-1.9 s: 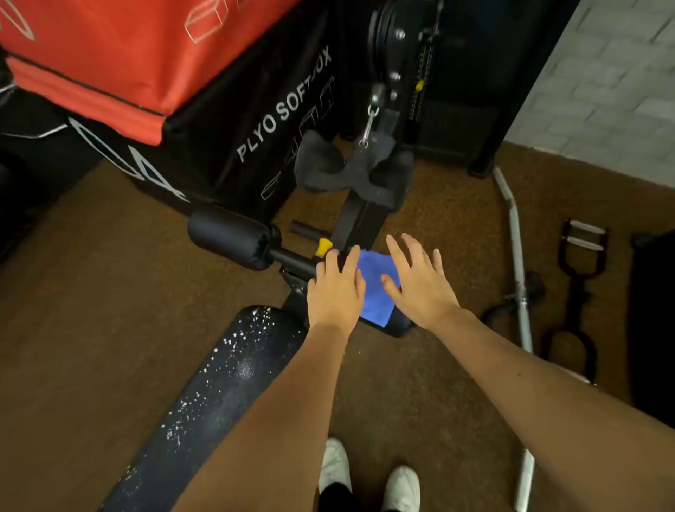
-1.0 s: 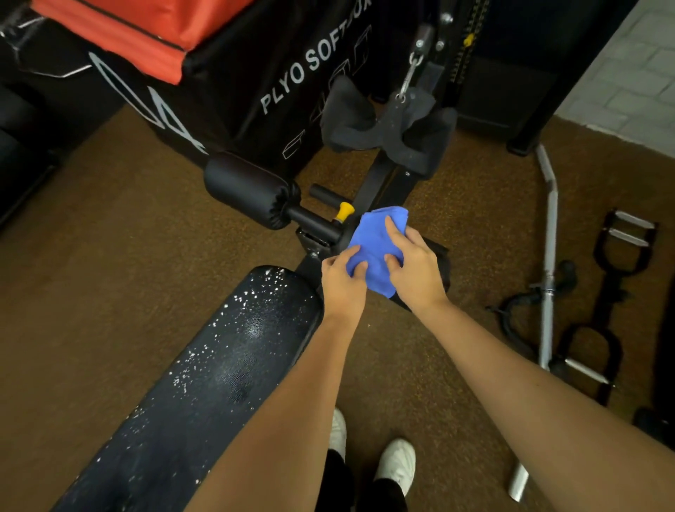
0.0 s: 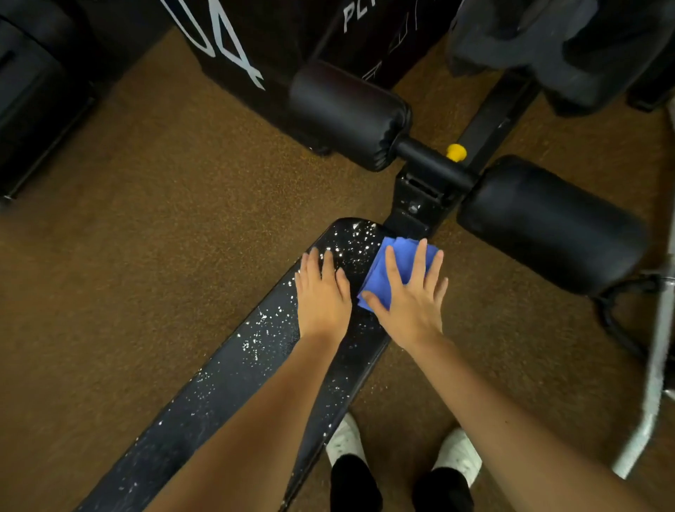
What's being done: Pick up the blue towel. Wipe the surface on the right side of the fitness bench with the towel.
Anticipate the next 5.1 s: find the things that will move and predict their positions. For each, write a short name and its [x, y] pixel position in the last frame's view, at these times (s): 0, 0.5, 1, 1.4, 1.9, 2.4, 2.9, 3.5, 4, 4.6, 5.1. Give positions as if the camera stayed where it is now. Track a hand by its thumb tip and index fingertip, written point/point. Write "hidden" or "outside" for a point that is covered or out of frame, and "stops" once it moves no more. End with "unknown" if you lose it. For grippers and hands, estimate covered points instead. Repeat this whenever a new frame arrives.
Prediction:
blue towel: [399, 272] [385, 251] [389, 268] [366, 236] [343, 226] [340, 222] [353, 225] [350, 230] [333, 229] [390, 273] [395, 286]
left hand: [336, 269]/[324, 251] [297, 278]/[283, 258] [296, 277]/[284, 258] [295, 276]/[284, 259] [294, 276]/[283, 259] [293, 276]/[282, 259] [293, 274]/[283, 260] [293, 275]/[283, 258] [291, 275]/[283, 259] [293, 276]/[282, 260] [299, 285]/[283, 264]
right hand: [364, 292]/[392, 245] [360, 267]/[380, 233] [369, 283]/[389, 252] [353, 249]/[372, 218] [328, 237]/[342, 212] [323, 229]/[337, 203] [336, 238]/[349, 207] [340, 244]/[344, 213] [327, 236]/[324, 212] [374, 292]/[387, 258] [380, 307]/[391, 270]

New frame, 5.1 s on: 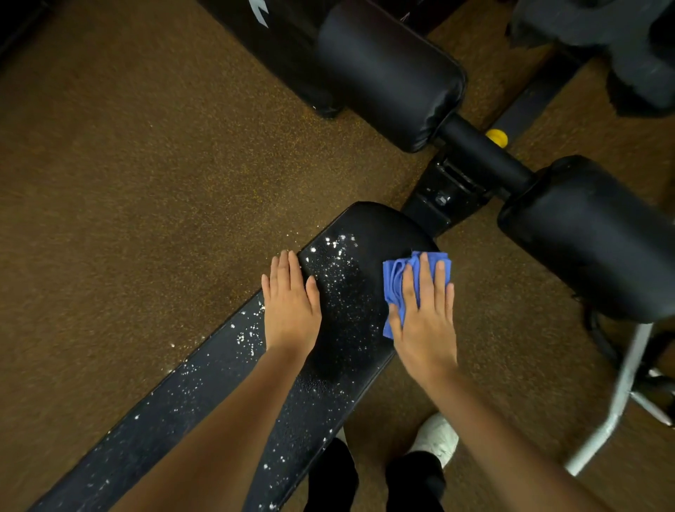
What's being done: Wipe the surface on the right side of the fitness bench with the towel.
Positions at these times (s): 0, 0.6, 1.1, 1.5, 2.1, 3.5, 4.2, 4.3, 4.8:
blue towel: [416, 288] [414, 258] [407, 255] [410, 256] [374, 221] [366, 230] [401, 248] [390, 260] [388, 282]
left hand: [307, 276]/[288, 249] [310, 288]/[291, 259] stops
right hand: [395, 308]/[412, 268] [399, 273]/[418, 235] [385, 268]/[408, 231] [391, 282]/[412, 236] [357, 257]/[365, 204] [364, 258]/[349, 216] [386, 272]/[384, 227] [379, 293]/[371, 247] [385, 321]/[373, 270]

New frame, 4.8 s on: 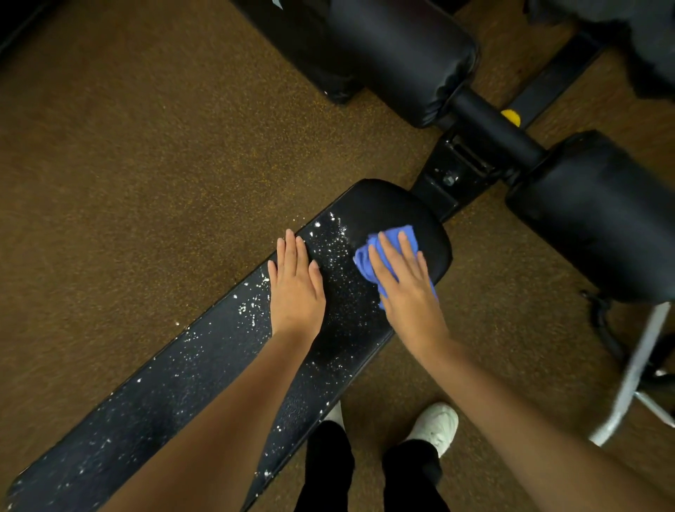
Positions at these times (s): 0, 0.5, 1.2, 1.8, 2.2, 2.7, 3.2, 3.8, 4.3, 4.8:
blue towel: [391, 260] [381, 231] [366, 192] [370, 192] [391, 195] [404, 231] [412, 245] [403, 278] [419, 237] [415, 213]
left hand: [309, 260]/[296, 234] [310, 260]/[296, 233] [311, 262]/[295, 235] [314, 262]/[296, 236] [313, 262]/[296, 236] [312, 263]/[296, 237] [314, 269]/[297, 242] stops
right hand: [386, 299]/[376, 246] [384, 269]/[369, 217] [355, 220]/[349, 170] [376, 228]/[357, 177] [388, 234]/[379, 179] [395, 266]/[389, 216] [400, 285]/[400, 229] [394, 321]/[392, 262] [399, 277]/[415, 219] [407, 239]/[413, 190]

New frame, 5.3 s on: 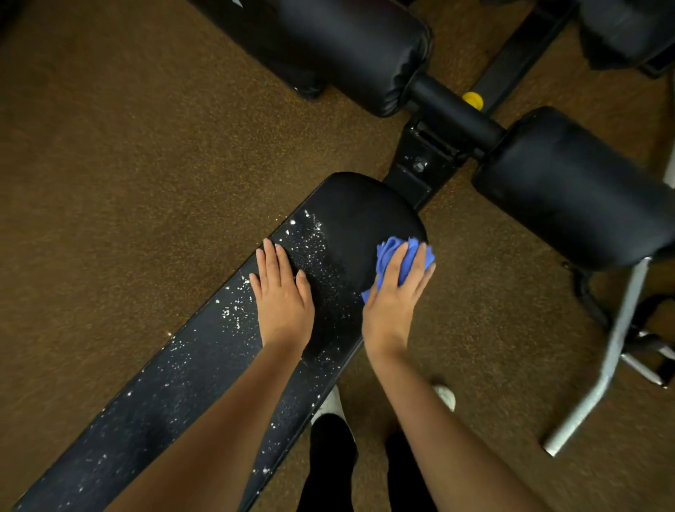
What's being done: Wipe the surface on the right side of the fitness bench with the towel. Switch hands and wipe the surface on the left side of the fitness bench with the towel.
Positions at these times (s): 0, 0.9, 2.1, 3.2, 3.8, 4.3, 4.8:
blue towel: [399, 267] [357, 210] [327, 205] [306, 243] [307, 259] [309, 258] [305, 267]
left hand: [297, 269]/[276, 243] [296, 269]/[275, 244] [356, 199]/[334, 168] [323, 233]/[314, 204] [319, 250]/[305, 228] [324, 250]/[316, 226] [332, 264]/[311, 232]
right hand: [366, 286]/[399, 246] [350, 238]/[338, 191] [396, 263]/[394, 216] [382, 266]/[395, 216] [383, 267]/[393, 217] [380, 269]/[393, 216] [380, 272]/[393, 218]

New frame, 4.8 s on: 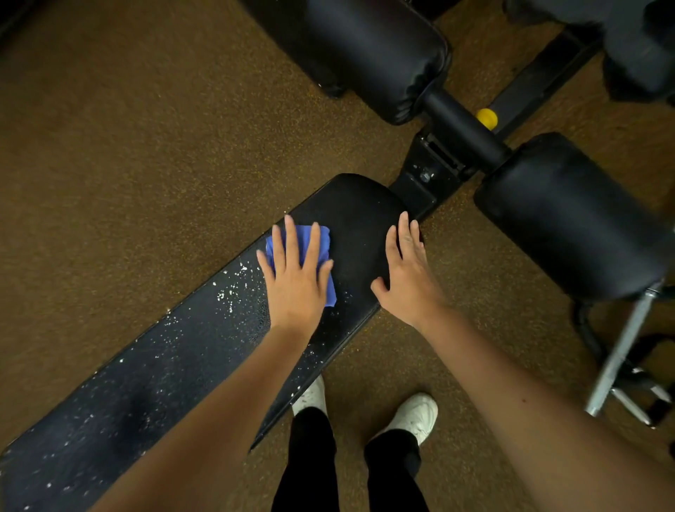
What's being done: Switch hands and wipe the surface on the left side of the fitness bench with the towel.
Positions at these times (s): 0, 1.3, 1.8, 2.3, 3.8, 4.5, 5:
blue towel: [302, 262] [317, 215] [328, 236] [329, 273] [322, 269] [300, 259] [305, 258]
left hand: [328, 261]/[312, 228] [332, 220]/[330, 193] [348, 244]/[347, 223] [350, 284]/[352, 257] [340, 275]/[336, 249] [319, 263]/[314, 237] [317, 265]/[316, 241]
right hand: [374, 276]/[393, 224] [376, 273]/[393, 228] [381, 284]/[394, 238] [384, 277]/[393, 238] [368, 285]/[368, 249] [364, 299]/[363, 251] [363, 298]/[361, 251]

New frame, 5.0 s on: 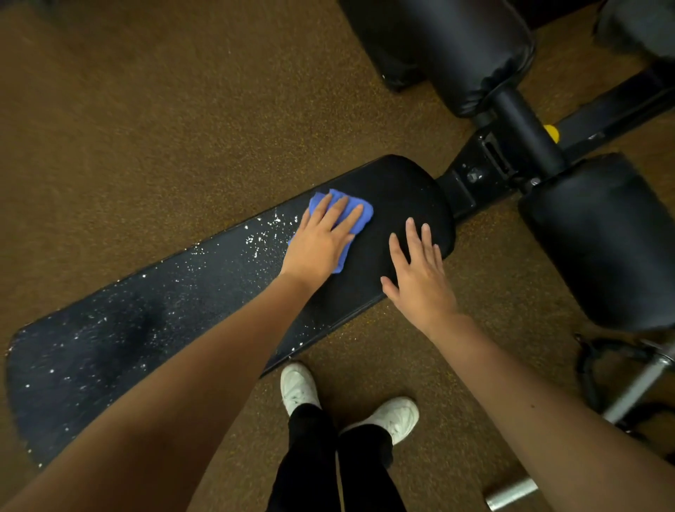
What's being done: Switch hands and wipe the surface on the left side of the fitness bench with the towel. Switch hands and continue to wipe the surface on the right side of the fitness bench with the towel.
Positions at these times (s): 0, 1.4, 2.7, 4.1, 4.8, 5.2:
blue towel: [337, 225] [320, 264] [398, 239] [313, 197] [316, 221] [314, 239]
left hand: [348, 234]/[351, 212] [282, 259]/[275, 232] [254, 274]/[244, 251] [243, 286]/[230, 264] stops
right hand: [383, 276]/[393, 231] [312, 280]/[329, 231] [380, 253]/[397, 218] [300, 227]/[300, 179] [325, 250]/[307, 206] [336, 267]/[308, 227]

